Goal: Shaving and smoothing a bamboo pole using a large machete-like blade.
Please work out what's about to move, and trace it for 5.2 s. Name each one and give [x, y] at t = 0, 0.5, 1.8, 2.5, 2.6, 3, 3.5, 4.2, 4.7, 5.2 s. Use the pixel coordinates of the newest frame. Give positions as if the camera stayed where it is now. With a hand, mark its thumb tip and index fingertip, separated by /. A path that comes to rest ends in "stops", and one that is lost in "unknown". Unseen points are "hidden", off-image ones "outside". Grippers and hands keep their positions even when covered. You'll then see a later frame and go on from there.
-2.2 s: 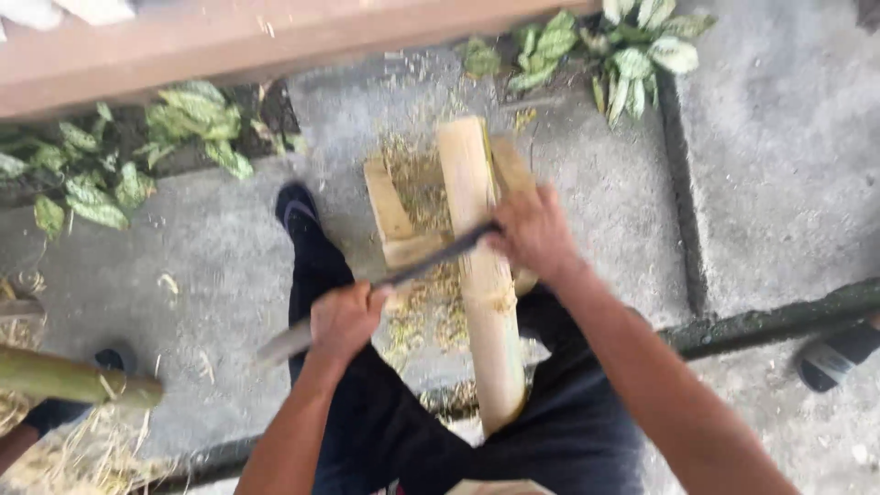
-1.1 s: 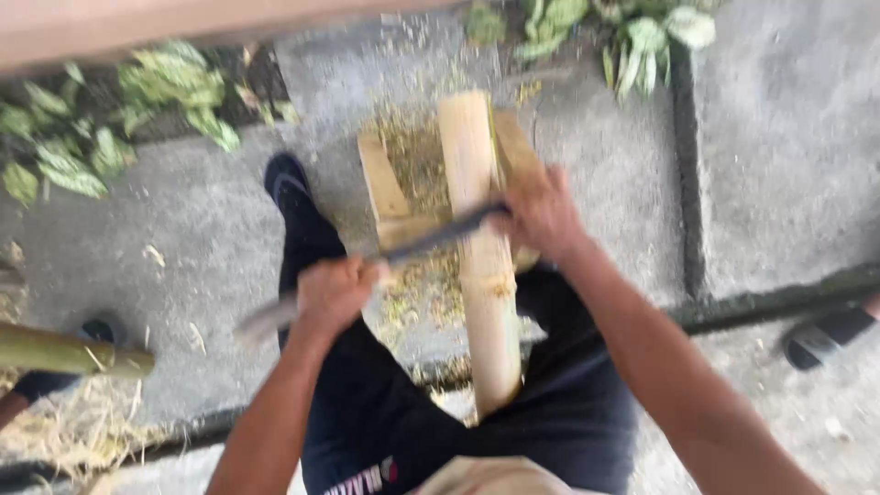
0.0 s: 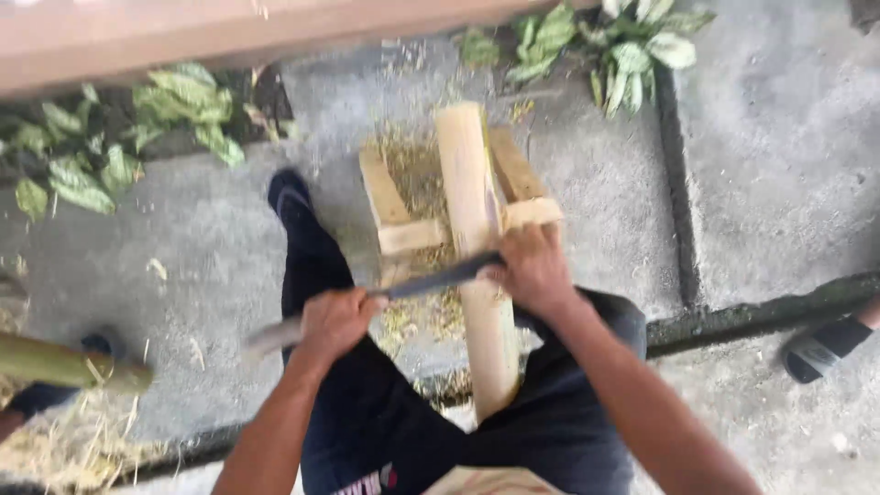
machete with wooden handle: [401, 290] [396, 277] [409, 295] [403, 253] [411, 313] [403, 316] [409, 270] [439, 313] [389, 189] [314, 197]
left hand: [384, 294]/[367, 298] [385, 288]/[363, 300] [406, 294]/[383, 301] [396, 276]/[370, 286] [400, 285]/[373, 289] [396, 330]/[378, 332] [405, 289]/[391, 289] [429, 322]/[410, 331] [379, 233]/[383, 263] [317, 239]/[325, 276]
right hand: [486, 264]/[499, 228] [482, 259]/[497, 233] [508, 269]/[519, 243] [503, 227]/[516, 211] [505, 222]/[519, 206] [499, 307]/[514, 280] [489, 258]/[507, 238] [520, 303]/[535, 272] [486, 293]/[511, 255] [428, 367]/[418, 325]

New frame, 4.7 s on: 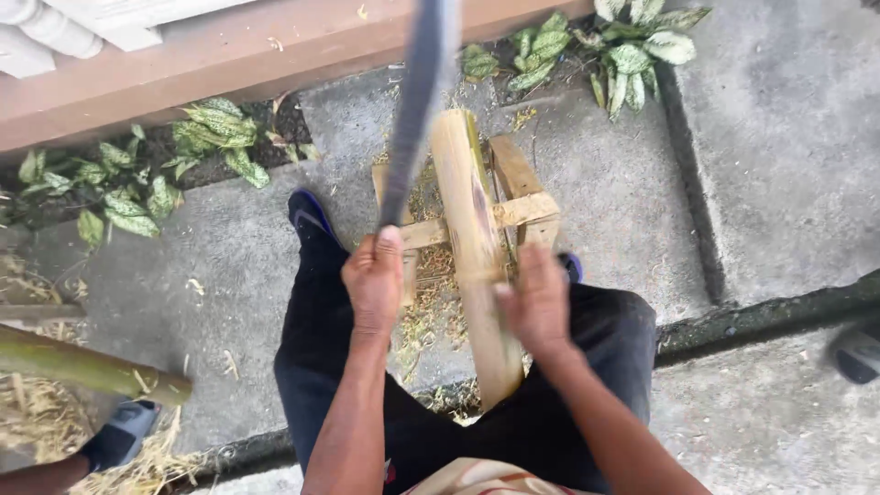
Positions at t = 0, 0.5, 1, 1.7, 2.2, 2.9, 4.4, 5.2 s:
machete with wooden handle: [397, 190] [325, 196] [420, 297] [415, 270] [415, 274] [409, 284] [333, 259] [299, 237]
left hand: [390, 231]/[395, 260] [329, 233]/[338, 269] [410, 307]/[386, 318] [420, 274]/[396, 285] [411, 282]/[391, 291] [401, 293]/[389, 296] [328, 288]/[321, 311] [320, 284]/[324, 290]
right hand: [498, 288]/[520, 249] [445, 364]/[434, 323] [530, 248]/[552, 200] [509, 246]/[524, 228] [503, 252]/[521, 232] [499, 251]/[509, 231] [454, 367]/[457, 318] [455, 308]/[503, 258]

